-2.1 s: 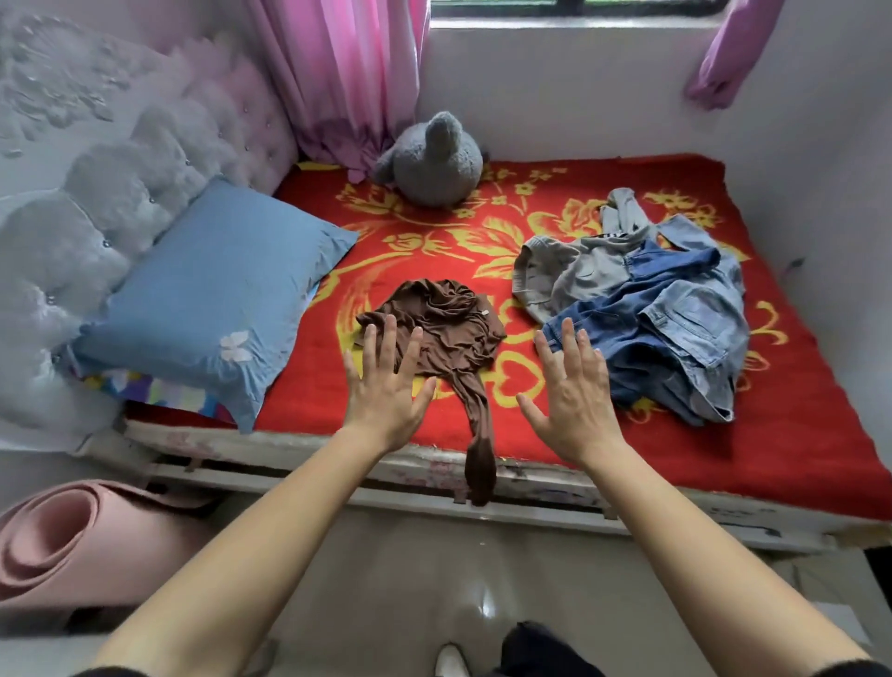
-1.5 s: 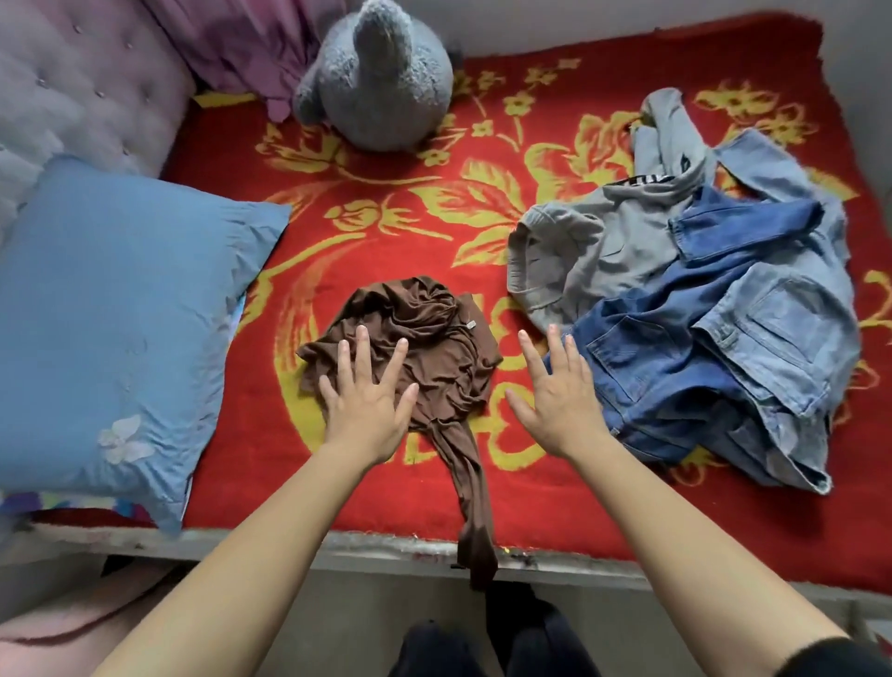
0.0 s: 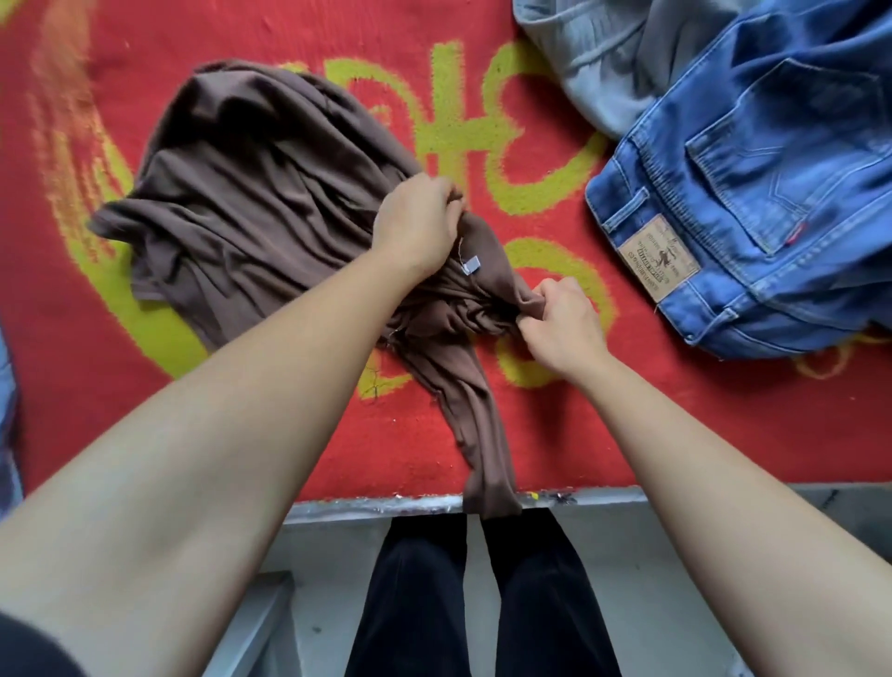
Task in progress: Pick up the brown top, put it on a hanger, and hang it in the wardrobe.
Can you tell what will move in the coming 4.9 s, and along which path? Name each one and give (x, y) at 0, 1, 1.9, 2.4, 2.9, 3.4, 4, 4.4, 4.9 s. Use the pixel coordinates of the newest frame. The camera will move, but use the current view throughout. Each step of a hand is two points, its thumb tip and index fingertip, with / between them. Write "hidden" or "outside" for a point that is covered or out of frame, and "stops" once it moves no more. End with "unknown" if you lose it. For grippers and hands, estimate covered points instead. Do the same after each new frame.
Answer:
brown long-sleeved top: (300, 209) outside outside outside outside outside outside hidden outside

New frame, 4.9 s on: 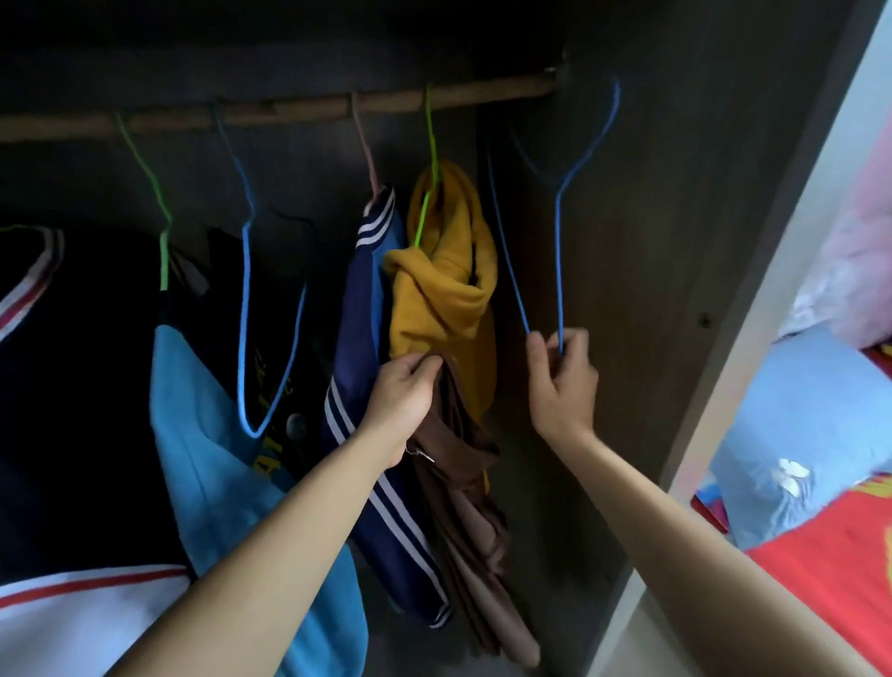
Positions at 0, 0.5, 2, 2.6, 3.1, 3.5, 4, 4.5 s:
brown long-sleeved top: (464, 510) (395, 622) (531, 670) outside outside outside outside outside
blue wire hanger: (544, 237) (561, 429) (613, 649) (602, 664) (559, 597) (570, 610) (560, 594) (505, 560)
left hand: (433, 353)/(453, 361) (417, 439)/(428, 450) (504, 505)/(514, 478) (530, 538)/(517, 563) (543, 539)/(546, 561) (541, 562)/(554, 593) (588, 566)/(536, 540) (513, 539)/(493, 534)
right hand: (535, 335)/(540, 351) (526, 537)/(545, 540) (634, 595)/(603, 627) (663, 663)/(636, 652) outside/(629, 657) outside/(538, 670) outside outside

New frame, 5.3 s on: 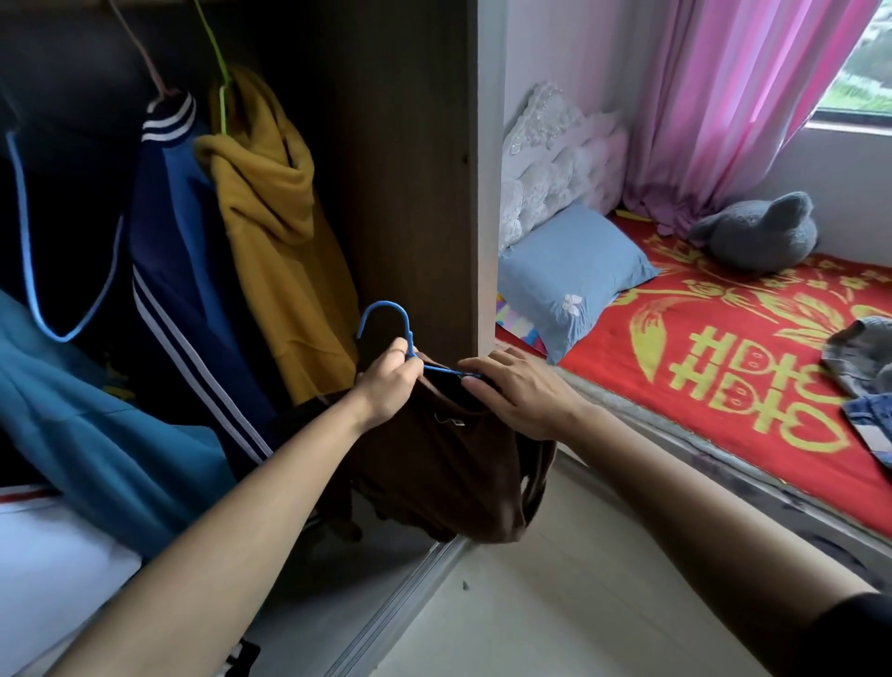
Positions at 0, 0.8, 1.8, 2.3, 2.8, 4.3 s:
brown long-sleeved top: (446, 468) (463, 426) (444, 402) (415, 317) (369, 193) (350, 258)
blue wire hanger: (422, 367) (481, 332) (404, 223) (333, 74) outside (277, 61)
left hand: (421, 359)/(420, 365) (379, 323)/(386, 321) (393, 253)/(396, 248) (301, 148)/(306, 131) (245, 44)/outside (282, 251)/(254, 193)
right hand: (468, 382)/(462, 362) (519, 341)/(525, 339) (489, 237)/(498, 233) (423, 106)/(441, 113) (358, 24)/(361, 13) (387, 256)/(394, 241)

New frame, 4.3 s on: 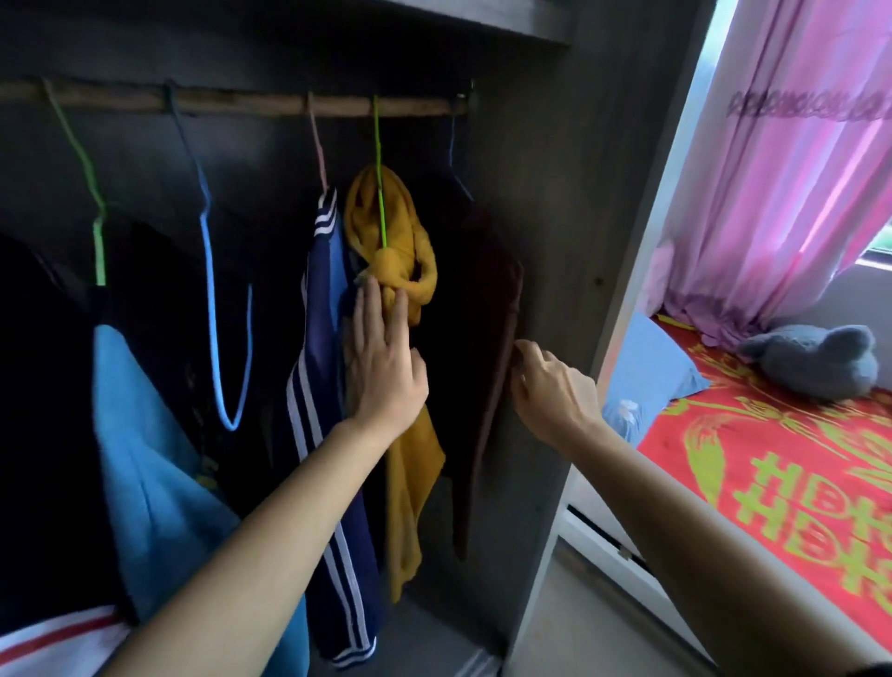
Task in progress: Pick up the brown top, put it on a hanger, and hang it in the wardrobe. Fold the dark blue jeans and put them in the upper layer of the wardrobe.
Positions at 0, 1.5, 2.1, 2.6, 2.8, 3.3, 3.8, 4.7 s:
left hand: (413, 351)/(400, 293) outside outside outside outside outside outside outside
right hand: (515, 368)/(519, 351) outside outside outside outside outside outside outside

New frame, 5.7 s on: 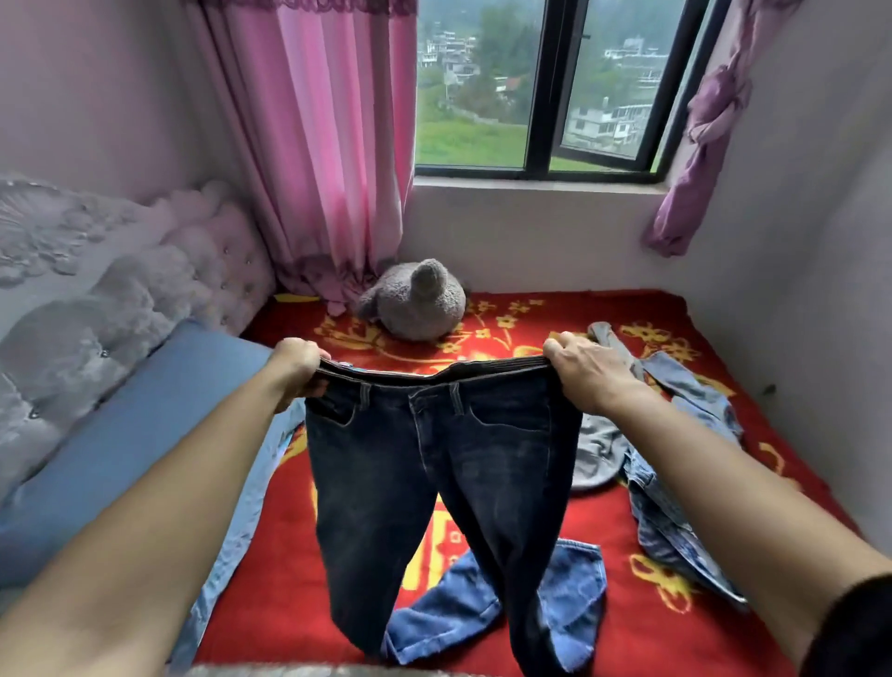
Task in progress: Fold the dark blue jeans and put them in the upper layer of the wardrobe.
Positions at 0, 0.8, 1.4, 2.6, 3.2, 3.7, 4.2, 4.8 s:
dark blue jeans: (439, 482) (439, 427) (451, 144) (456, 503) (462, 538) (461, 539) (425, 511) (403, 544)
left hand: (311, 350)/(331, 360) (354, 311)/(367, 304) (341, 33)/(344, 3) (401, 657)/(408, 641) (462, 644)/(458, 634) (566, 619)/(531, 609) (445, 614)/(440, 603) (358, 660)/(359, 662)
right hand: (565, 365)/(549, 354) (518, 307)/(519, 307) (596, 30)/(579, 3) (551, 635)/(543, 632) (554, 579)/(555, 576) (536, 538)/(534, 532) (447, 509)/(442, 503) (393, 563)/(394, 557)

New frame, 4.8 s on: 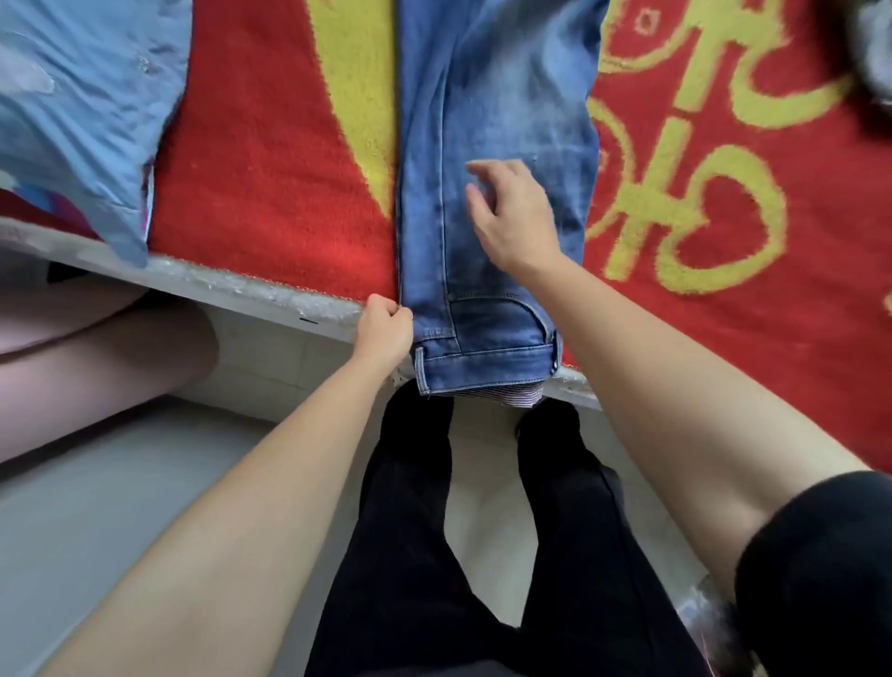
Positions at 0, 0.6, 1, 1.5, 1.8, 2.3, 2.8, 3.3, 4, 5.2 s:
dark blue jeans: (495, 154) (527, 224) (532, 191) (533, 141) (538, 88) (511, 119) (512, 134) (516, 168) (529, 248) (530, 178)
left hand: (399, 311)/(400, 313) (442, 341)/(435, 365) (435, 273)/(412, 258) (490, 65)/(478, 58) (492, 6)/(475, 26) (411, 31)/(397, 62) (426, 28)/(402, 59) (495, 215)/(470, 164) (501, 405)/(458, 376) (486, 222)/(452, 239)
right hand: (473, 193)/(474, 178) (553, 339)/(569, 366) (591, 245)/(623, 252) outside outside outside outside (564, 239)/(609, 196) (557, 416)/(561, 395) (595, 225)/(611, 244)

